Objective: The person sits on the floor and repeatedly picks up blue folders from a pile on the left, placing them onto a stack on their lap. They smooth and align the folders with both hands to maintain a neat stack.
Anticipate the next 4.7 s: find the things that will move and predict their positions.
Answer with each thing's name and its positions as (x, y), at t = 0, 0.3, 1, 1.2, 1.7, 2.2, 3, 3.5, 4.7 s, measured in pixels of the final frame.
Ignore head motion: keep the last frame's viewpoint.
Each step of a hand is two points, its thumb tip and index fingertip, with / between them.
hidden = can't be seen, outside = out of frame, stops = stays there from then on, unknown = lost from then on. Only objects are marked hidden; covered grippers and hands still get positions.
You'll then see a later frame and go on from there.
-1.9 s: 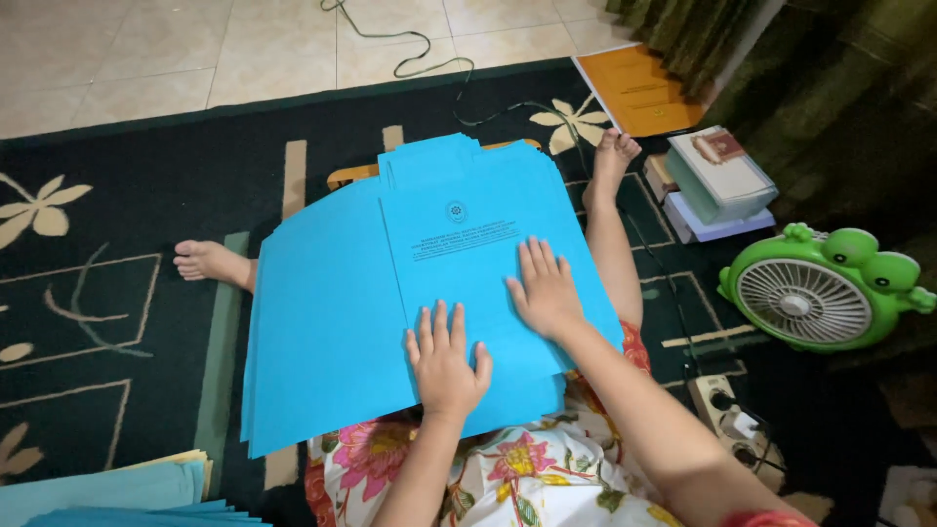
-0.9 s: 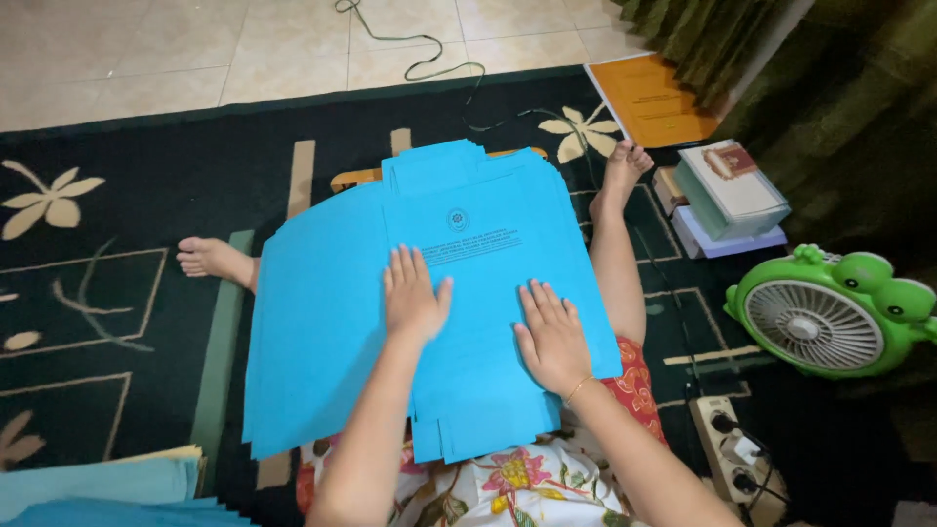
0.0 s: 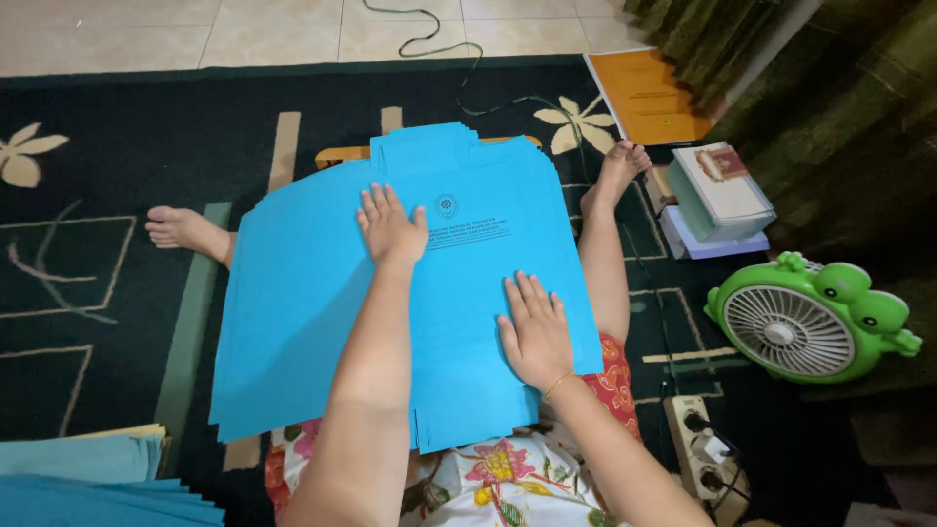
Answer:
blue paper folder: (466, 275) (462, 277) (466, 271) (464, 276) (465, 288) (380, 305) outside outside outside
left hand: (422, 211)/(387, 191) (437, 311)/(402, 278) (426, 211)/(389, 189) (445, 283)/(405, 256) (406, 391)/(382, 370) (344, 414)/(325, 388) outside (299, 485)/(248, 449) (459, 355)/(420, 297)
right hand: (501, 317)/(506, 281) (501, 317)/(507, 281) (501, 315)/(507, 280) (500, 316)/(506, 281) (558, 331)/(560, 314) (523, 363)/(518, 329) outside/(207, 516) (451, 347)/(442, 326) (461, 182)/(493, 157)

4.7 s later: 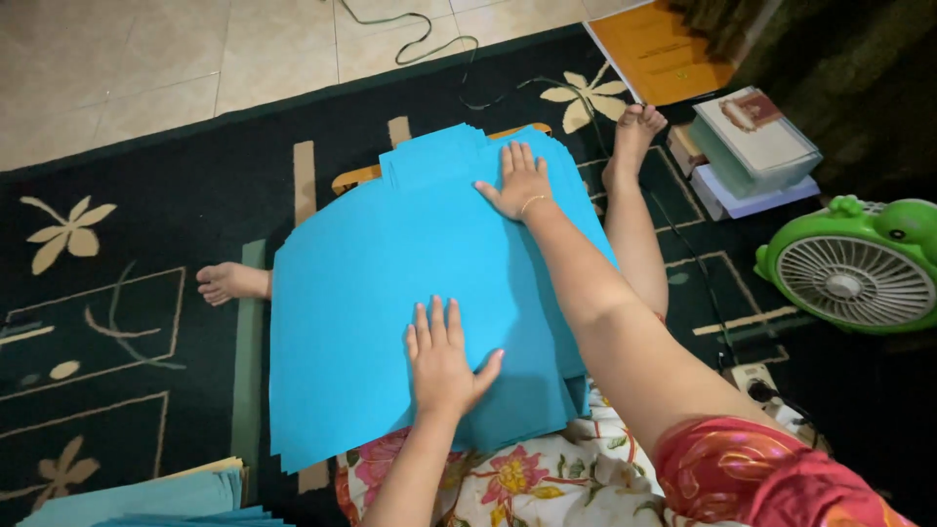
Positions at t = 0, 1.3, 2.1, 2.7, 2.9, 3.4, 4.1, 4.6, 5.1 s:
blue paper folder: (432, 293) (430, 298) (442, 297) (446, 293) (448, 291) (446, 290) (451, 304) (458, 298) (451, 301)
left hand: (501, 356)/(453, 305) (508, 358)/(459, 309) (503, 351)/(456, 305) (451, 330)/(455, 307) (450, 331)/(456, 307) (456, 310)/(446, 291) (415, 175)/(400, 189) (489, 198)/(471, 170) (452, 229)/(414, 213)
right hand: (476, 182)/(505, 150) (473, 198)/(502, 164) (583, 422)/(579, 343) (512, 326)/(532, 285) (449, 384)/(452, 335) (516, 313)/(548, 246) (514, 309)/(541, 259) stops

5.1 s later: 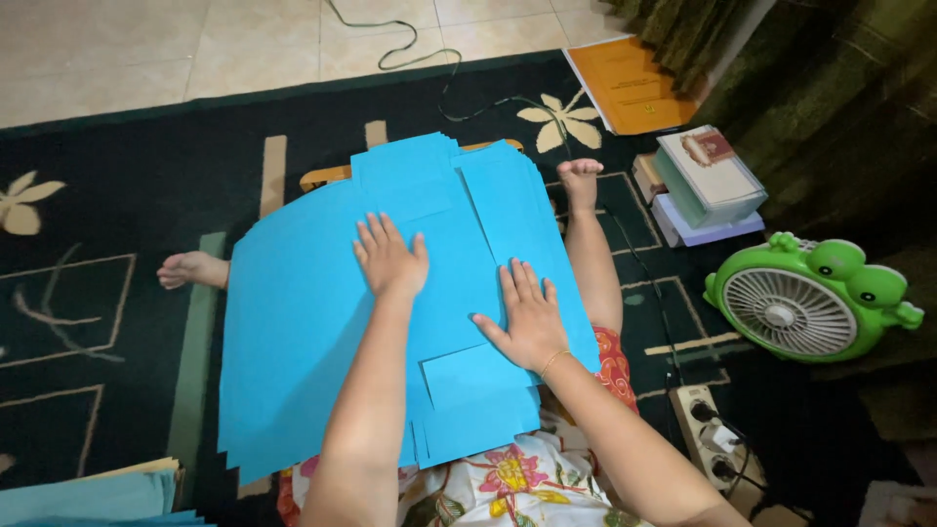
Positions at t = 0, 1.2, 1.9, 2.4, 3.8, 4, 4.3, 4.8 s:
blue paper folder: (413, 310) (391, 319) (456, 291) (450, 284) (454, 285) (451, 284) (448, 283) (444, 281)
left hand: (420, 239)/(383, 220) (189, 443)/(170, 436) (461, 326)/(437, 289) (460, 329)/(440, 288) (443, 313)/(432, 291) (437, 312)/(431, 292) (456, 320)/(434, 298) (451, 316)/(431, 296)
right hand: (472, 317)/(502, 271) (476, 320)/(502, 269) (553, 270)/(539, 246) (430, 250)/(432, 219) (484, 197)/(486, 175) (474, 215)/(486, 187) (502, 316)/(512, 278) (443, 276)/(430, 247)

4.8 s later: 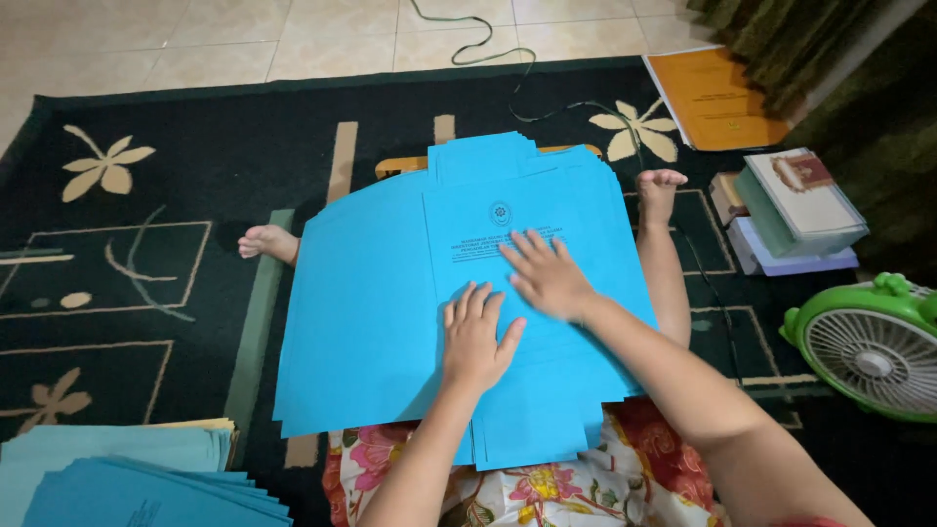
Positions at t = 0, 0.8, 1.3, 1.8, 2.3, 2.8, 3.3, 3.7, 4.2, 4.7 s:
blue paper folder: (515, 285) (513, 292) (513, 290) (515, 288) (516, 288) (516, 287) (518, 290) (517, 288) (514, 289) (366, 356)
left hand: (524, 322)/(502, 299) (551, 276)/(519, 236) (492, 262)/(451, 233) (544, 370)/(551, 327) (503, 222)/(464, 196) (522, 368)/(490, 324) (531, 321)/(542, 261) (493, 269)/(445, 243) (471, 400)/(437, 359) (320, 458)/(295, 443)
right hand: (513, 280)/(502, 248) (565, 284)/(587, 255) (567, 282)/(586, 253) (568, 282)/(586, 255) (569, 282)/(587, 254) (566, 284)/(585, 256) (567, 284)/(588, 256) (565, 286)/(587, 256) (567, 293)/(573, 275) (406, 341)/(400, 315)

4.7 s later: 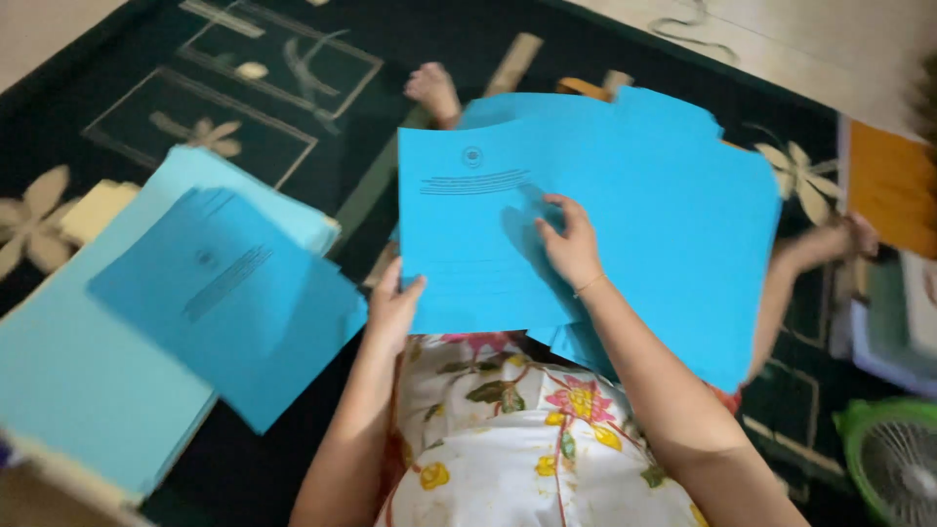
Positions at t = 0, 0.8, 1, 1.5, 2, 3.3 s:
blue paper folder: (483, 227) (244, 297) (246, 287) stops
blue paper folder: (622, 220) (622, 220) (622, 220) (622, 220) (601, 213) (615, 217)
left hand: (422, 278)/(403, 258) (275, 357)/(218, 358) (414, 290)/(370, 253) (633, 262)/(621, 216) (631, 263)/(616, 218) (638, 275)/(620, 227)
right hand: (539, 224)/(546, 201) (374, 302)/(369, 282) (479, 259)/(471, 239) (671, 290)/(704, 269) (690, 172)/(727, 165) (662, 276)/(700, 260)

